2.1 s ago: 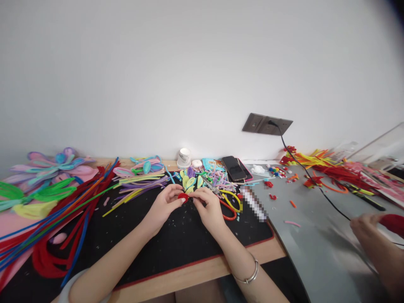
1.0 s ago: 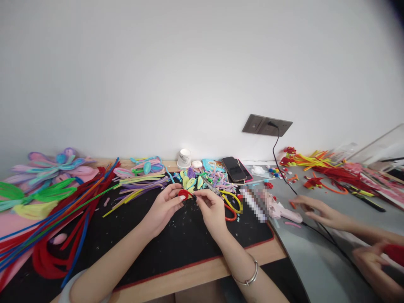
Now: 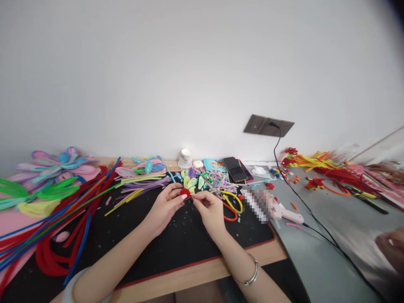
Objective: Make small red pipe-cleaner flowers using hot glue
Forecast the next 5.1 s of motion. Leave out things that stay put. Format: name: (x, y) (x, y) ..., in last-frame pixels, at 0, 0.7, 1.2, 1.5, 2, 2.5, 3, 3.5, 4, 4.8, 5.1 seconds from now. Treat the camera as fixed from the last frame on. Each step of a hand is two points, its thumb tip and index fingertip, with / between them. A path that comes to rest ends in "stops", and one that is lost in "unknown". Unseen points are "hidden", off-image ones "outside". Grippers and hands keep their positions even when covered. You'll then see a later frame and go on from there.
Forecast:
small red pipe-cleaner flower: (185, 194) (185, 194) (185, 194) (187, 196) (188, 196) (189, 198) (190, 202) (190, 201) (190, 199) stops
left hand: (186, 195)/(183, 187) (185, 195)/(183, 187) (185, 197)/(184, 189) (187, 198)/(186, 190) (187, 200)/(188, 191) (187, 200)/(188, 192) (189, 204)/(189, 195) (190, 204)/(189, 193) (188, 202)/(187, 192) stops

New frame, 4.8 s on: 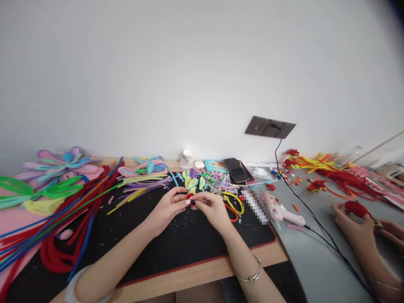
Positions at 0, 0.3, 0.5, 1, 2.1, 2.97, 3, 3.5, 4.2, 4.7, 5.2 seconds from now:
pink hot glue gun: (282, 213) (282, 213) (282, 213) (282, 213) (282, 213) (282, 213) (282, 213) (282, 213) (274, 206) (253, 202) (224, 203)
left hand: (190, 201)/(188, 191) (190, 200)/(188, 191) (189, 198)/(187, 190) (178, 187)/(175, 195) (192, 206)/(192, 201) (192, 202)/(189, 196) stops
right hand: (195, 204)/(192, 201) (197, 202)/(192, 198) (198, 200)/(195, 197) (200, 200)/(197, 197) (196, 205)/(197, 201) (199, 201)/(195, 200) (199, 201)/(195, 200) (240, 199)/(235, 190) (282, 214)/(277, 203) (245, 207)/(241, 198) (220, 211)/(219, 207)

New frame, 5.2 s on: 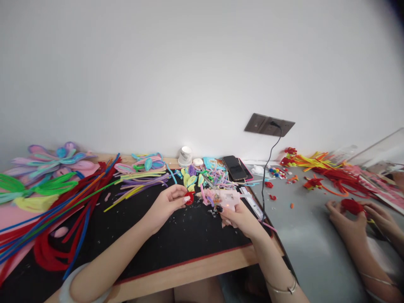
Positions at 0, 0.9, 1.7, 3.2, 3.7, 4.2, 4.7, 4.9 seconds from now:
pink hot glue gun: (223, 200) (220, 200) (220, 202) (222, 204) (220, 208) (250, 190) (267, 197) (268, 195)
right hand: (219, 208)/(218, 205) (214, 211)/(210, 201) (216, 213)/(211, 204) (218, 216)/(212, 206) (220, 220)/(213, 209) (252, 200)/(249, 191) (272, 206)/(270, 203) (270, 205)/(273, 200)

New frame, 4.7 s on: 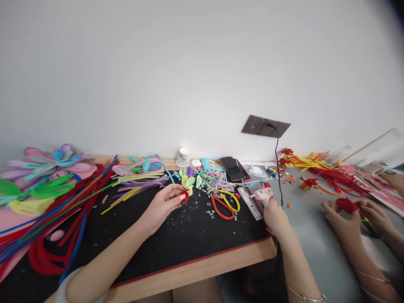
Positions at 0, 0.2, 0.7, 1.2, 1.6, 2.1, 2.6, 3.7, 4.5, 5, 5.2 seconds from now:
right hand: (269, 206)/(267, 203) (268, 205)/(270, 200) (224, 194)/(215, 190) (198, 191)/(188, 191) (198, 196)/(187, 191) (197, 197)/(187, 193) (198, 194)/(189, 193) stops

